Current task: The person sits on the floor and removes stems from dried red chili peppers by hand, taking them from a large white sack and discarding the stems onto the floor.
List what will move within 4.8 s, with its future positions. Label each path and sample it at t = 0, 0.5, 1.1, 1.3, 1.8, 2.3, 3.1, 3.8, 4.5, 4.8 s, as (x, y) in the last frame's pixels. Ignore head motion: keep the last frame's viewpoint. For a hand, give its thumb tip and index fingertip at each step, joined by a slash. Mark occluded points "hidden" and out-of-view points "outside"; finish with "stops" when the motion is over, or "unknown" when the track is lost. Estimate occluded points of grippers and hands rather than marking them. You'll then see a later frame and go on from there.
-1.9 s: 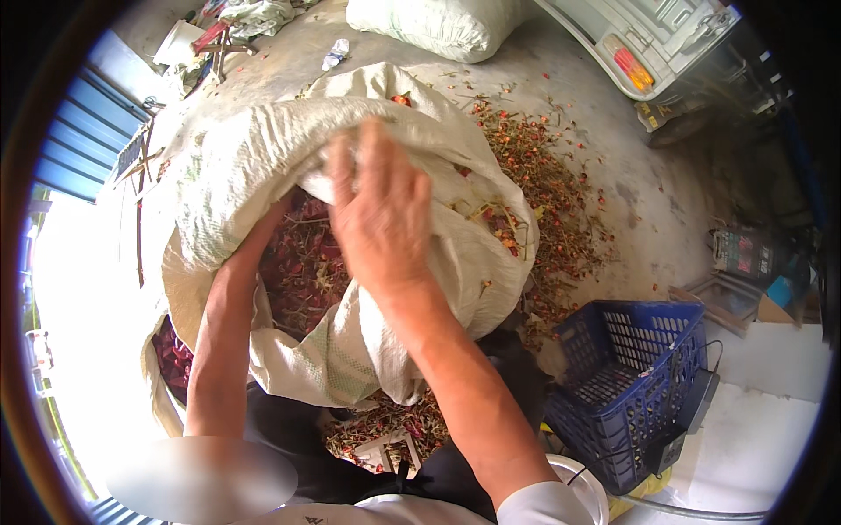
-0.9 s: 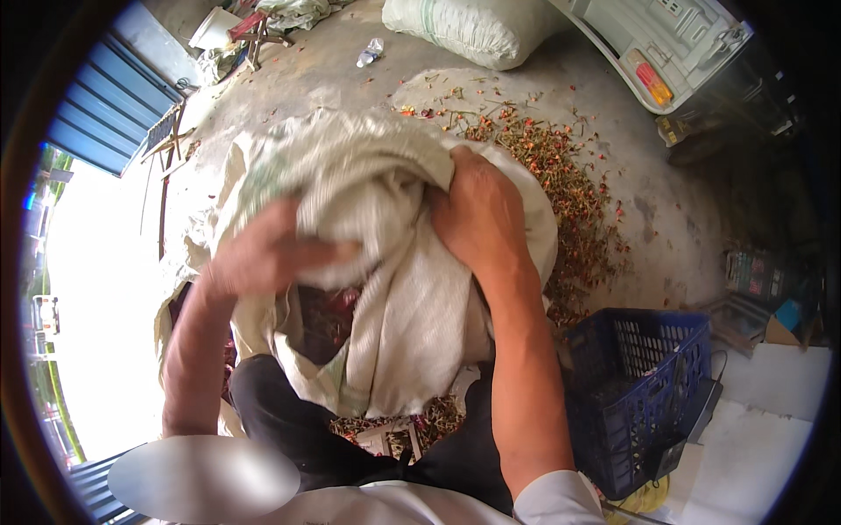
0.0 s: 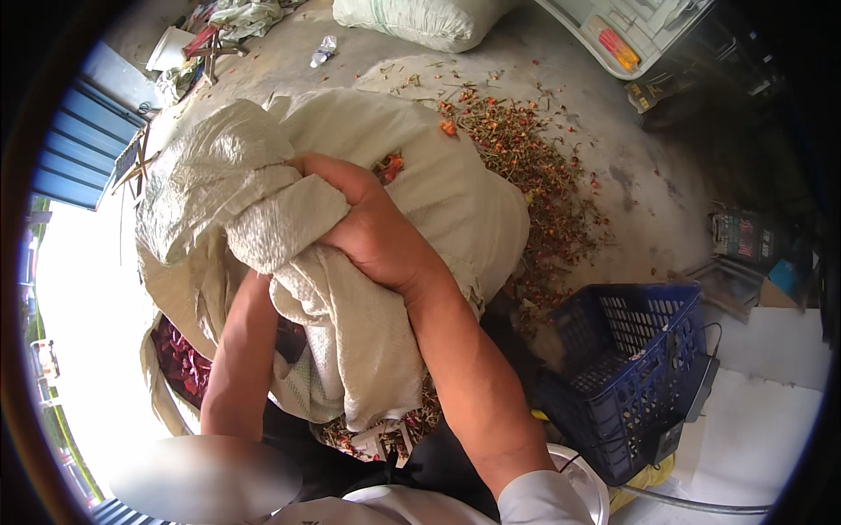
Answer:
large white woven sack of chilies: (339, 243) (354, 231) (335, 255) (339, 245) (330, 249) (327, 234) (327, 230) (316, 246) stops
left hand: (310, 206)/(300, 208) (293, 229)/(283, 210) (299, 277)/(300, 221) (285, 218)/(284, 170) (303, 253)/(307, 221) (263, 129)/(269, 110) (284, 114)/(287, 111) (260, 234)/(259, 224) (273, 253)/(274, 227) (276, 256)/(276, 220)
right hand: (280, 236)/(261, 188) (298, 262)/(283, 193) (410, 137)/(416, 78) (299, 264)/(289, 254) (379, 221)/(378, 208) (321, 146)/(371, 129) (352, 112)/(385, 114) (287, 223)/(302, 219) (265, 239)/(271, 226) (275, 242)/(282, 227)

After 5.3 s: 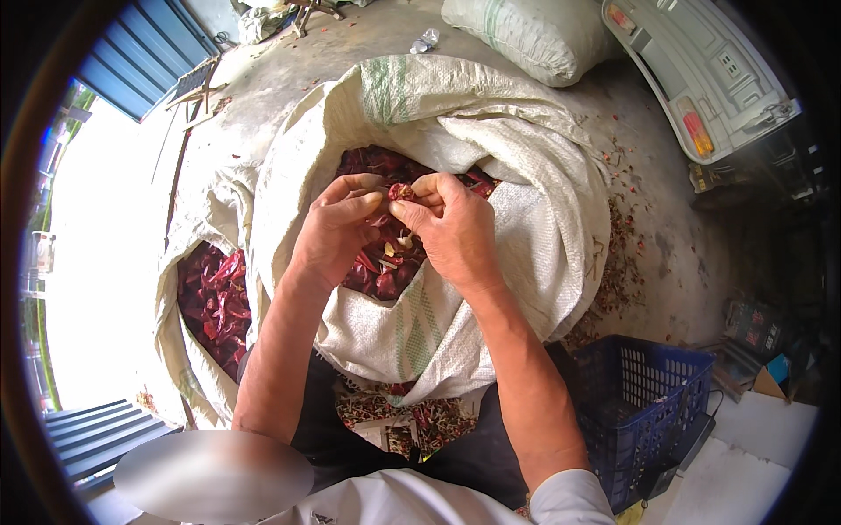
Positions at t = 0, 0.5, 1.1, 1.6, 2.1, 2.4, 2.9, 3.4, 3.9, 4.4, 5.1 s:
handful of dried red chilies: (397, 196) (394, 201) (405, 198) (399, 202) (408, 203) (388, 206) (446, 191) (428, 199) (410, 211) (408, 225) (452, 202)
left hand: (375, 200)/(379, 179) (393, 208)/(394, 196) (389, 206)/(390, 193) (382, 200)/(384, 190) (393, 200)/(397, 194) (318, 163)/(331, 167) (368, 211)/(373, 198) (380, 195)/(382, 184) (385, 199)/(386, 202) (402, 216)/(396, 211) (366, 302)/(393, 298)
right hand: (398, 204)/(411, 196) (400, 217)/(404, 201) (400, 206)/(416, 214) (398, 211)/(407, 212) (408, 217)/(416, 217) (393, 215)/(399, 205) (423, 183)/(424, 195) (413, 207)/(417, 195) (390, 230)/(412, 199) (399, 229)/(416, 217) (433, 192)/(448, 197)

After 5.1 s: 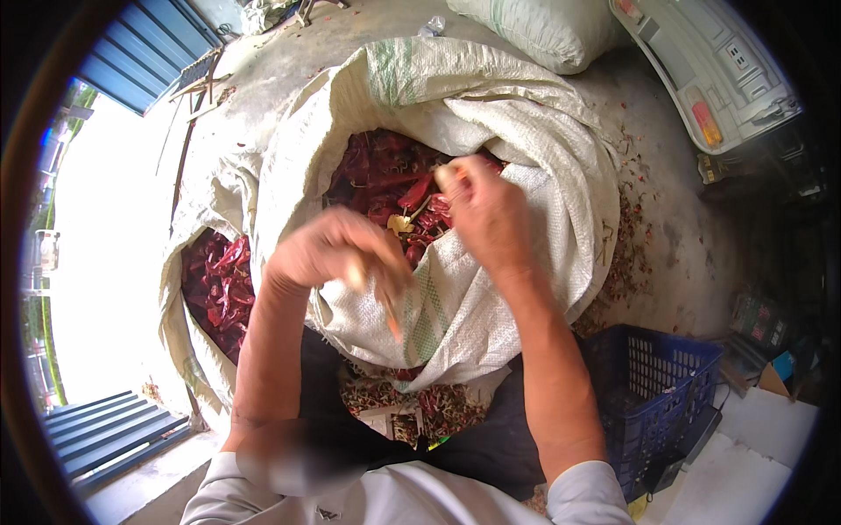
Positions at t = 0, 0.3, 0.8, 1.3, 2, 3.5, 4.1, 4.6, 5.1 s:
handful of dried red chilies: (459, 181) (475, 178) (410, 203) (412, 202) (452, 195) (430, 191) (427, 196) (411, 194) (485, 166)
pale chili stem: hidden hidden hidden hidden hidden hidden (407, 174) (381, 159) hidden
left hand: (369, 280)/(398, 278) (375, 191)/(375, 182) (395, 182)/(397, 177) (401, 191)/(406, 167) (406, 243)/(409, 229) (394, 178)/(401, 162) (395, 185)/(399, 173) (379, 162)/(384, 159) (413, 262)/(427, 242)
right hand: (439, 171)/(454, 177) (448, 167)/(449, 169) (416, 201)/(421, 182) (392, 208)/(419, 204) (424, 198)/(428, 186) (414, 197)/(424, 169) (399, 209)/(407, 181) (394, 198)/(407, 186) (458, 157)/(459, 153)

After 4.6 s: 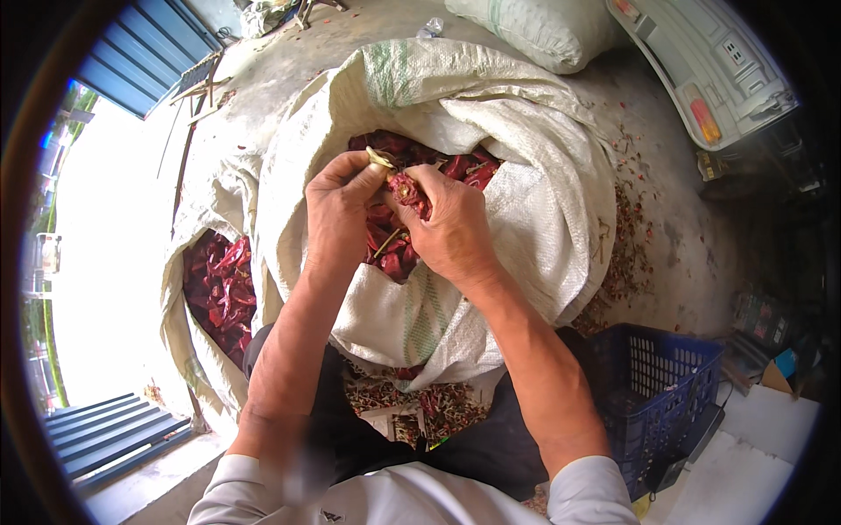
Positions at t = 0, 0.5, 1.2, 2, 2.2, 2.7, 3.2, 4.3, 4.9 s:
handful of dried red chilies: (410, 193) (483, 165) (442, 171) (422, 193) (445, 188) (438, 204) (463, 184) (463, 174) (441, 191)
left hand: (378, 162)/(383, 160) (412, 261)/(426, 241) (370, 197)/(375, 181) (394, 173)/(403, 177) (404, 168)/(420, 174) (419, 184)/(417, 177) (372, 204)/(383, 216) (379, 222)/(376, 208) (408, 223)/(404, 199)
right hand: (393, 197)/(406, 186) (456, 156)/(457, 152) (428, 173)/(448, 158) (402, 207)/(426, 175) (422, 196)/(443, 173) (417, 209)/(433, 195) (434, 190)/(439, 178) (435, 179)/(445, 168) (420, 200)/(435, 187)

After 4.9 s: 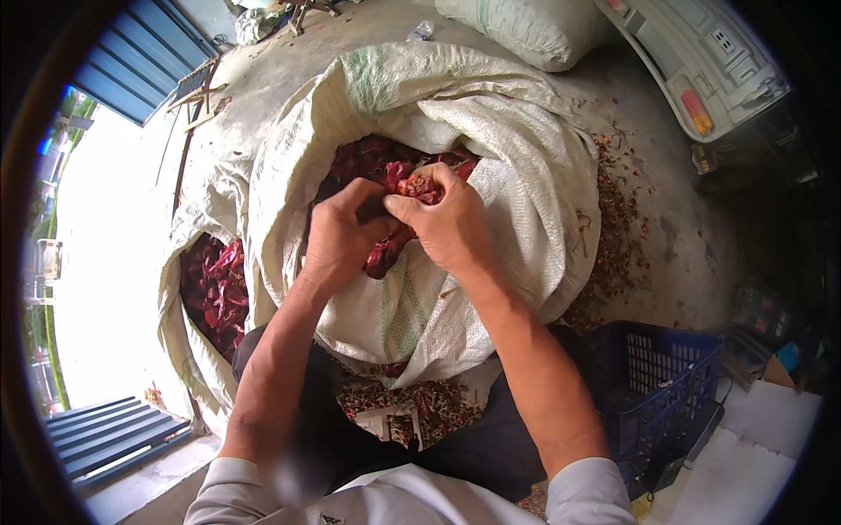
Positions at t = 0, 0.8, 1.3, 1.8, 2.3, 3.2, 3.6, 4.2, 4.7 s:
handful of dried red chilies: (419, 188) (391, 187) (190, 267) hidden hidden hidden hidden hidden hidden
handful of dried red chilies: hidden hidden hidden hidden (374, 221) (378, 218) (372, 230) (385, 202) (412, 189)
left hand: (388, 221)/(383, 197) (421, 239)/(392, 169) (204, 269)/(183, 253) (330, 175)/(345, 161) (365, 200)/(371, 194) (358, 195)/(364, 207) (314, 179)/(322, 188) (382, 201)/(383, 194) (344, 190)/(325, 179)
right hand: (397, 197)/(413, 184) (408, 175)/(399, 148) (458, 143)/(426, 163) (421, 155)/(410, 176) (367, 227)/(384, 188) (364, 231)/(390, 221) (351, 241)/(377, 232) (371, 230)/(399, 166) (396, 191)/(414, 211)

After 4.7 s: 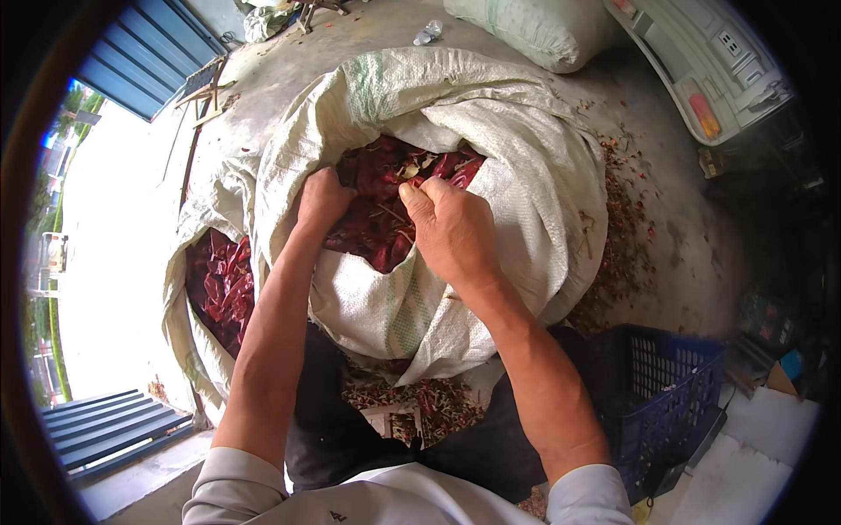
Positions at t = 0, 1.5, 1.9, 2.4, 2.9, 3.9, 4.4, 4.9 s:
handful of dried red chilies: (420, 188) (390, 210) (389, 211) (453, 172) (448, 185) (454, 173) (414, 189) (425, 196)
left hand: (353, 188)/(334, 176) (381, 188)/(382, 198) (369, 180)/(375, 199) (374, 235)/(363, 238) (364, 196)/(360, 177) (374, 197)/(378, 181) (383, 183)/(378, 182) (379, 217)/(380, 204)
right hand: (404, 189)/(422, 209) (376, 224)/(407, 221) (373, 222)/(405, 219) (433, 169)/(434, 172) (420, 177)/(428, 183) (426, 170)/(438, 174) (399, 197)/(418, 182) (399, 198)/(415, 185)

